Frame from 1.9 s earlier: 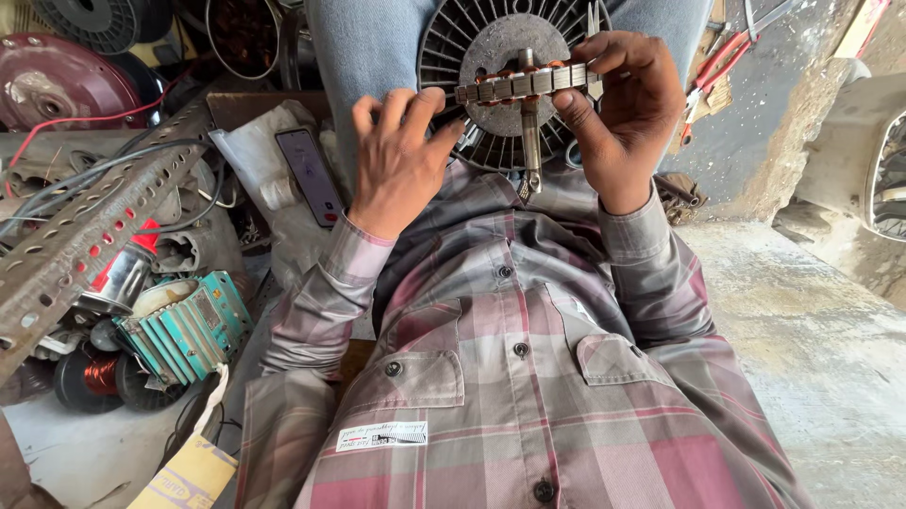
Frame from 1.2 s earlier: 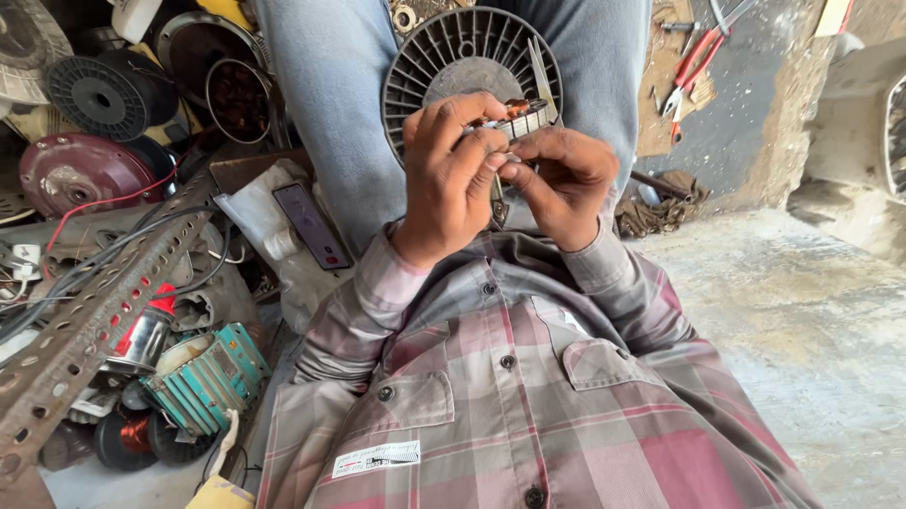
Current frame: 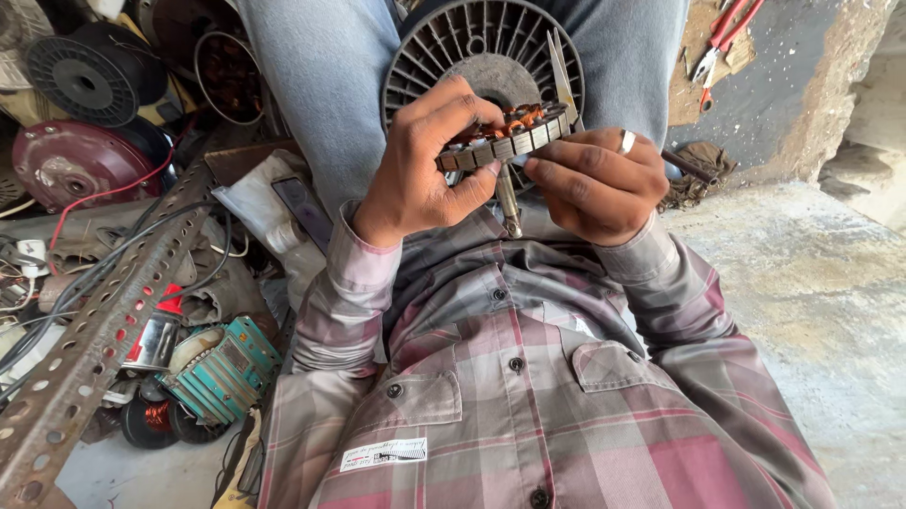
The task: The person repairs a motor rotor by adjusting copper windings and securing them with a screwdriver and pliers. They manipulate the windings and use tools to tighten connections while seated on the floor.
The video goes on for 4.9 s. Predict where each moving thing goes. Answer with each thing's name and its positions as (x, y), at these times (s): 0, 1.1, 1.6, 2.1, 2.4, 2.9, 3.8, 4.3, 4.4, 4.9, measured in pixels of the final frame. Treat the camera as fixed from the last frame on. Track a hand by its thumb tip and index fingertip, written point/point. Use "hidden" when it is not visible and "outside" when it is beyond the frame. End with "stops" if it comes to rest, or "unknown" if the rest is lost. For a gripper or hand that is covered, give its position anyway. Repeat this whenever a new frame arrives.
copper-wound motor rotor with shaft: (503, 141) (502, 125) (500, 120) (506, 139) (509, 157) (503, 163) (515, 139) (495, 127) (495, 128) (538, 129)
left hand: (492, 163)/(495, 127) (498, 144)/(491, 124) (501, 140)/(492, 116) (502, 176)/(493, 136) (520, 204)/(500, 156) (523, 199)/(504, 172) (514, 177)/(501, 123) (452, 166)/(442, 153) (447, 163)/(442, 153) (533, 177)/(528, 168)
right hand: (540, 158)/(533, 162) (526, 149)/(517, 139) (520, 145)/(513, 134) (518, 161)/(538, 158) (552, 197)/(578, 183) (544, 202)/(593, 201) (559, 168)/(570, 152) (542, 125)/(556, 90) (542, 127)/(556, 93) (561, 134)/(555, 129)

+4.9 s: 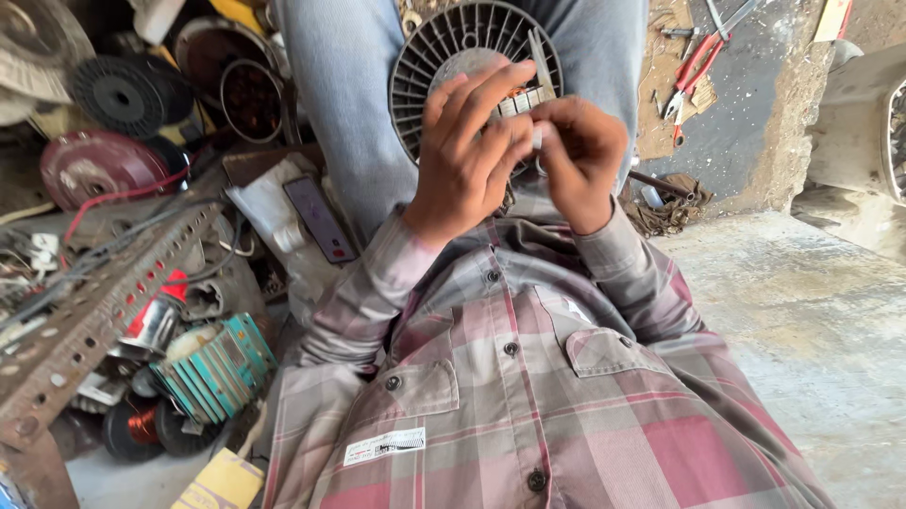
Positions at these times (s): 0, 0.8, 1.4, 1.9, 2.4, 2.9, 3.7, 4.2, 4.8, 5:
copper-wound motor rotor with shaft: (518, 105) (494, 117) (489, 123) (490, 123) (491, 122) (488, 126) (498, 123) (494, 114) stops
small white insulation strip: (539, 136) (523, 138) (505, 139) (504, 138) (504, 137) (503, 136) (533, 121) (521, 136) (505, 115) (503, 116)
left hand: (516, 148)/(511, 140) (515, 139)/(488, 98) (482, 140)/(479, 113) (485, 140)/(472, 123) (486, 140)/(474, 119) (487, 139)/(473, 119) (513, 139)/(493, 102) (504, 135)/(480, 95) (482, 120)/(469, 104) (484, 122)/(468, 111)
right hand: (540, 119)/(535, 116) (527, 134)/(550, 127) (527, 145)/(513, 133) (511, 144)/(505, 132) (507, 143)/(501, 123) (522, 135)/(519, 134) (545, 118)/(548, 116) (540, 134)/(541, 131) (531, 115)/(512, 105) (531, 116)/(512, 108)

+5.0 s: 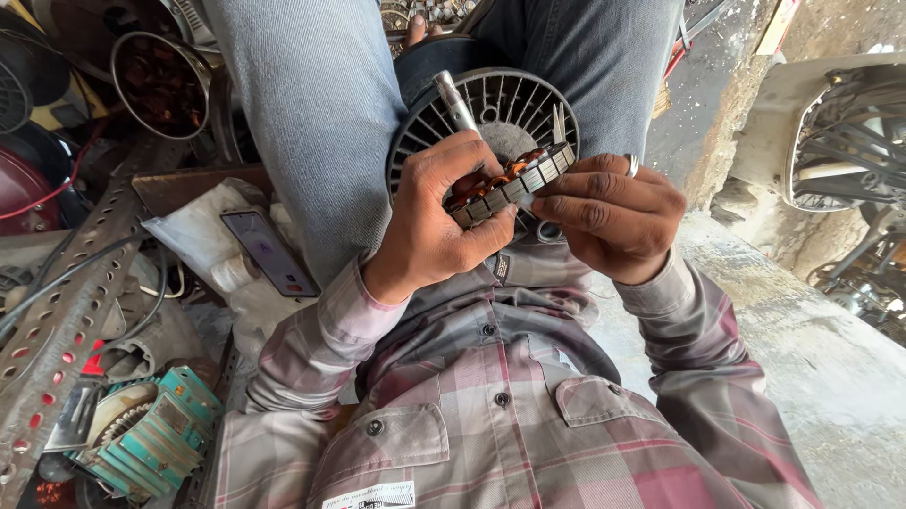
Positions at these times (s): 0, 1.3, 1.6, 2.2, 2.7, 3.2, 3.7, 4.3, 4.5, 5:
copper-wound motor rotor with shaft: (511, 185) (514, 189) (529, 205) (522, 197) (515, 196) (515, 196) (515, 196) (511, 199) (517, 202) (518, 202)
small white insulation strip: hidden hidden hidden hidden hidden hidden hidden (555, 235) (562, 224) (542, 219)
left hand: (506, 209)/(490, 196) (515, 216)/(505, 182) (541, 231)/(519, 192) (541, 232)/(527, 198) (394, 238)/(386, 208) (445, 272)/(434, 267) (489, 278)/(483, 275) (508, 209)/(489, 184) (521, 203)/(503, 181) (506, 225)/(501, 183)
right hand: (554, 201)/(540, 200) (527, 208)/(541, 199) (567, 225)/(587, 217) (532, 253)/(565, 228) (519, 235)/(518, 230) (463, 262)/(458, 250) (521, 312)/(506, 321) (577, 256)/(580, 259) (580, 236)/(591, 235) (568, 217)/(566, 219)

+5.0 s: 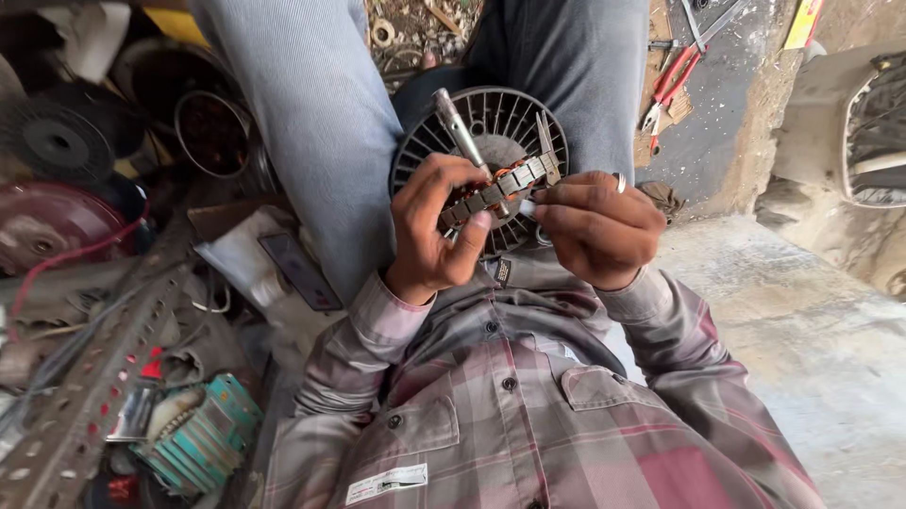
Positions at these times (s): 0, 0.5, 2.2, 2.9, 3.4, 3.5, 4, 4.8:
yellow-handled screwdriver: hidden hidden hidden (628, 147) (615, 194) (610, 194) (547, 204) (558, 209)
left hand: (487, 211)/(482, 175) (499, 208)/(491, 187) (504, 193)/(471, 177) stops
right hand: (547, 203)/(541, 202) (543, 216)/(523, 212) outside (690, 138)/(701, 108) (639, 203)/(666, 177) (632, 199)/(658, 177) (576, 204)/(576, 194) (579, 202)/(594, 203)

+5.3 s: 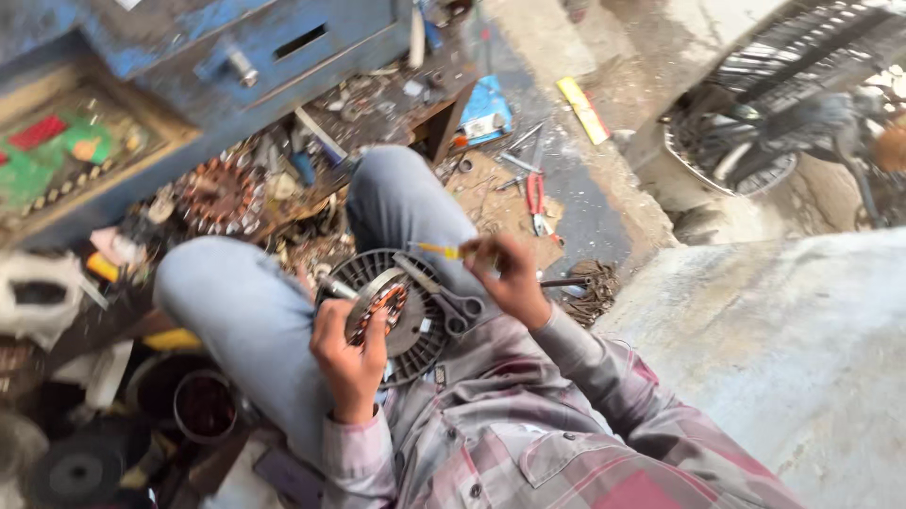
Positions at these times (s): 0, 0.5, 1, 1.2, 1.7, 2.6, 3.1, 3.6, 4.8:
yellow-handled screwdriver: (453, 252) (437, 282) (442, 271) stops
small white insulation strip: (425, 325) (421, 325) (417, 326) (413, 321) (398, 306) hidden hidden hidden hidden
left hand: (379, 306)/(365, 309) (375, 305)/(357, 308) (375, 308)/(352, 304) (374, 312)/(352, 304) (371, 319)/(361, 302) (374, 316)/(355, 297) (376, 314)/(355, 295) (378, 315)/(359, 297) (361, 315)/(367, 296)
right hand: (468, 262)/(476, 259) (471, 297)/(458, 275) (428, 328)/(416, 314) (427, 321)/(418, 316) (409, 298)/(400, 298) (397, 296)/(383, 298) (393, 297)/(382, 297) (392, 298)/(380, 300) (386, 324)/(386, 303)

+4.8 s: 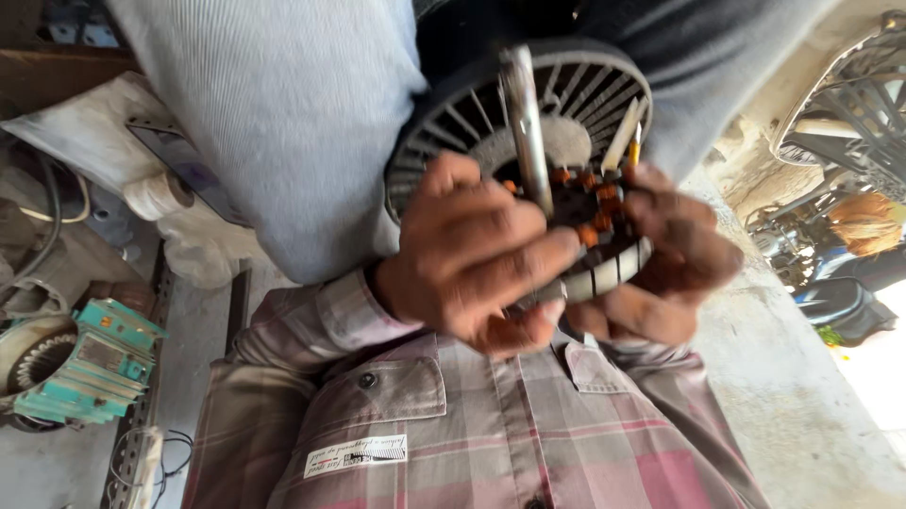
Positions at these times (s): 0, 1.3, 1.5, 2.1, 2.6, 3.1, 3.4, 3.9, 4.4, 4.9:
copper-wound motor rotor with shaft: (566, 238) (545, 247) (545, 247) (545, 247) (545, 247) (562, 247) (560, 228) (560, 228) (560, 228) (570, 234)
smartphone: (188, 170) (188, 170) (188, 170) (188, 170) (188, 170) (188, 170) (188, 170) (202, 167) (207, 182) (216, 318)
small white insulation strip: hidden hidden hidden hidden hidden (596, 229) (641, 211) (630, 209) (598, 240) (578, 251)
left hand: (567, 313)/(575, 235) (436, 310)/(423, 285) (441, 305)/(427, 287) (456, 264)/(451, 262) (509, 275)/(476, 235) (574, 310)/(573, 244) (240, 220)/(230, 205) (253, 175)/(172, 163) (250, 169)/(161, 129) (536, 270)/(539, 222)
right hand: (562, 302)/(598, 292) (452, 221)/(450, 212) (450, 222)/(448, 220) (464, 276)/(463, 258) (545, 292)/(570, 299) (622, 235)/(614, 246) (644, 202)/(652, 218) (634, 203)/(651, 214) (610, 237)/(618, 248) (605, 245)/(600, 256)

